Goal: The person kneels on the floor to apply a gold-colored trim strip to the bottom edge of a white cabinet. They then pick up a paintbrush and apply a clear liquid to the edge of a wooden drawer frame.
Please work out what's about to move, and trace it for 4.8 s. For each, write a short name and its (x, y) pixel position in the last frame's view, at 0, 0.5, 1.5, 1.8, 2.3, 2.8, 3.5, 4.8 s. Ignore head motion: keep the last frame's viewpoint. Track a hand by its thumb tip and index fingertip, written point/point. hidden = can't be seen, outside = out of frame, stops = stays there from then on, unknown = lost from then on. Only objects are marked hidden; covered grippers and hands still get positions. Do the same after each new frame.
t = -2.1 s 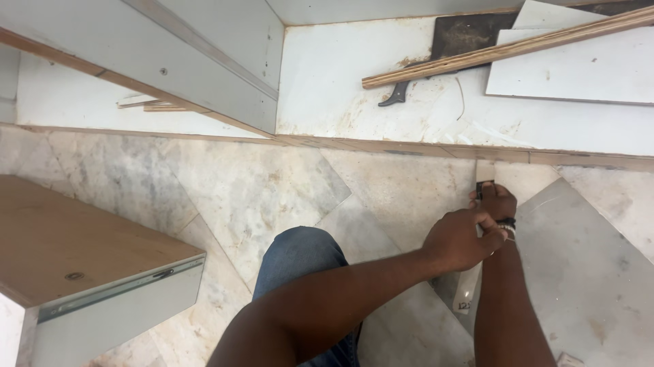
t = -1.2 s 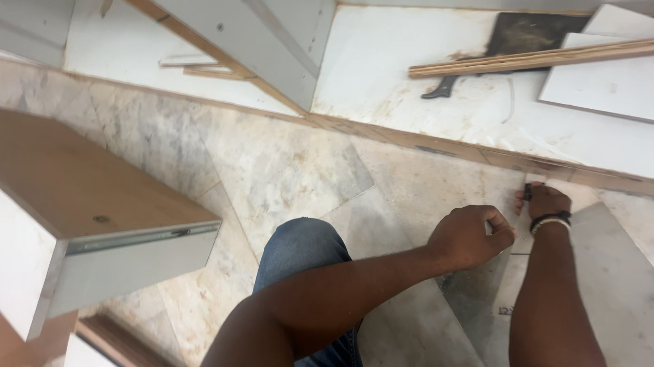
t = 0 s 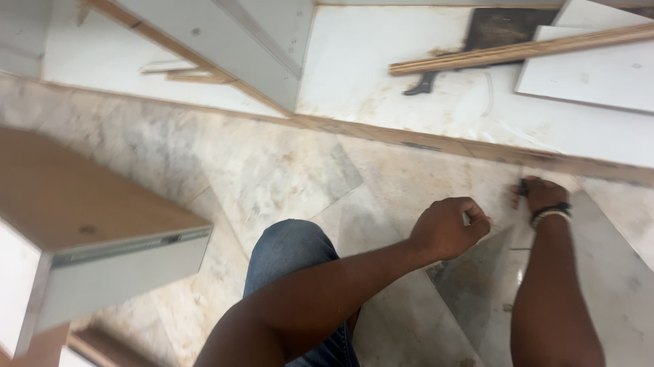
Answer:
white laminate strip with black print: (522, 234) (525, 232) (584, 334) outside (546, 246) (614, 289) (557, 257) (572, 234)
left hand: (491, 224)/(476, 227) (520, 239)/(503, 240) (575, 307)/(553, 299) (484, 288)/(484, 280) (427, 293)/(428, 283) (565, 205)/(531, 213) (578, 161)/(570, 176) (555, 163)/(553, 172)
right hand: (531, 175)/(518, 177) (536, 176)/(523, 182) (597, 314)/(583, 308) outside (522, 216)/(517, 225) (598, 234)/(584, 229) (575, 202)/(559, 205) (606, 168)/(599, 171)

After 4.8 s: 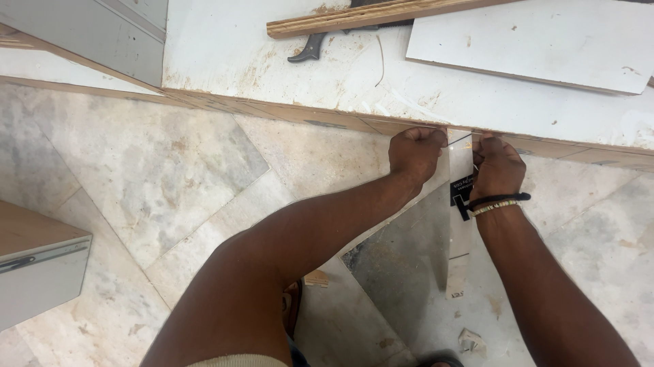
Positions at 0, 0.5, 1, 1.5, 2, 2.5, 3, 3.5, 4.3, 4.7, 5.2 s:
white laminate strip with black print: (461, 204) (442, 200) (435, 198) (395, 202) (402, 203) (402, 203) (402, 203) (402, 203) (428, 220) (431, 211) (457, 217)
left hand: (444, 132)/(443, 142) (379, 162)/(377, 173) (357, 205)/(349, 218) (420, 184)/(398, 174) (419, 185)/(409, 128) (420, 178)/(407, 127) (425, 176)/(406, 124) (422, 173)/(397, 135) (447, 147)/(452, 168) (450, 143)/(455, 165) (458, 144)/(464, 161)
right hand: (488, 136)/(483, 139) (477, 117)/(468, 131) (473, 93)/(459, 98) (472, 180)/(473, 169) (463, 169)/(467, 138) (453, 161)/(467, 136) (459, 154)/(468, 135) (508, 187)/(513, 163) (482, 159)/(475, 155) (463, 155)/(457, 134) (459, 145)/(455, 132)

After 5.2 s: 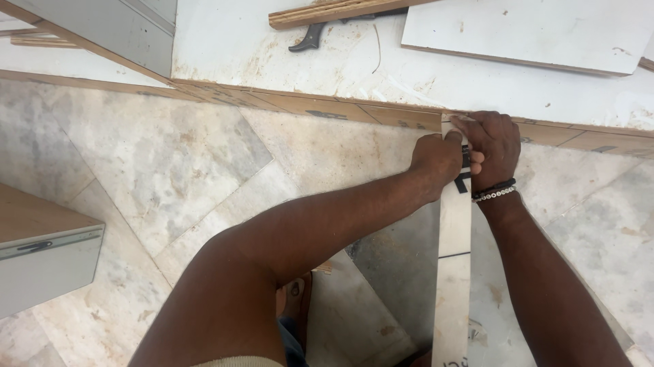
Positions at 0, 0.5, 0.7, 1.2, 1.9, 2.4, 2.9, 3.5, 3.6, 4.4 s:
white laminate strip with black print: (457, 202) (470, 198) (446, 211) (451, 262) (439, 217) (451, 186) (453, 157) (458, 148) (458, 148) (481, 207)
left hand: (458, 131)/(465, 148) (462, 142)/(470, 157) (453, 172)/(456, 184) (459, 271)/(444, 271) (437, 244)/(436, 257) (445, 224)/(439, 236) (454, 193)/(449, 203) (459, 194)/(453, 205) (459, 196)/(451, 207) (421, 164)/(431, 137)
right hand: (459, 132)/(455, 119) (462, 140)/(456, 125) (473, 153)/(463, 134) (479, 191)/(469, 194) (443, 194)/(440, 194) (449, 154)/(444, 161) (461, 157)/(450, 164) (457, 154)/(452, 158) (457, 154)/(451, 159) (496, 245)/(498, 243)

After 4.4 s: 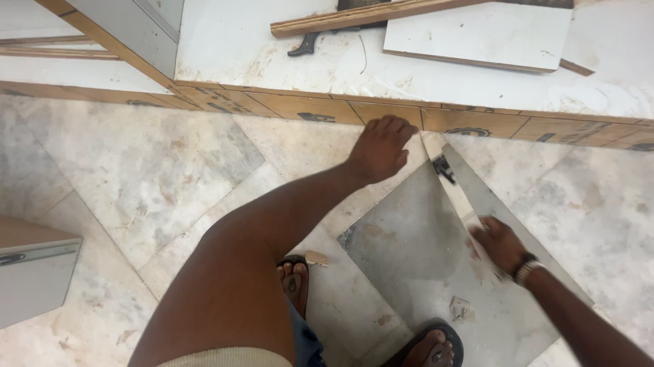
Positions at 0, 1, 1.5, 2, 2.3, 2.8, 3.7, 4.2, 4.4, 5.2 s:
white laminate strip with black print: (457, 194) (470, 308) stops
left hand: (404, 155)/(411, 131) (398, 146)/(414, 113) (404, 154)/(414, 115) (404, 163)/(415, 121) (406, 163)/(416, 122) (405, 153)/(417, 123) (447, 124)/(456, 95) (443, 123)/(438, 98) (445, 123)/(434, 104) (442, 121)/(432, 103)
right hand: (472, 229)/(473, 229) (434, 152)/(444, 119) (433, 143)/(445, 120) (432, 148)/(441, 121) (441, 144)/(447, 119) (439, 141)/(449, 119) (550, 154)/(533, 156) (446, 125)/(437, 133) (433, 135)/(426, 135) (435, 131)/(428, 128)

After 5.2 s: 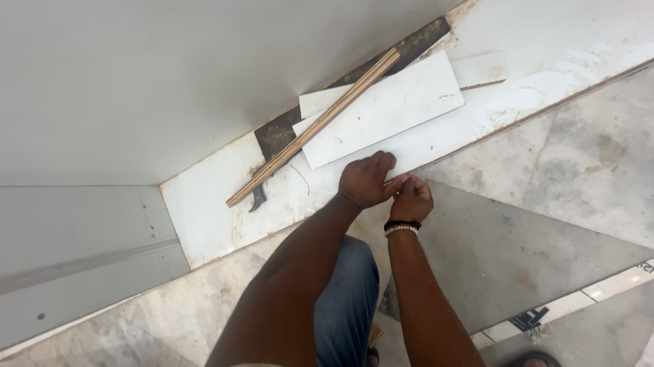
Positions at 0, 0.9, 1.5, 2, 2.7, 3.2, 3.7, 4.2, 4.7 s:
right hand: (412, 173)/(405, 173) (409, 175)/(406, 174) (413, 169)/(405, 175) (414, 176)/(409, 180) (404, 174)/(404, 177) (406, 175)/(402, 178) (410, 175)/(406, 184) (410, 181)/(407, 188) (406, 174)/(399, 179)

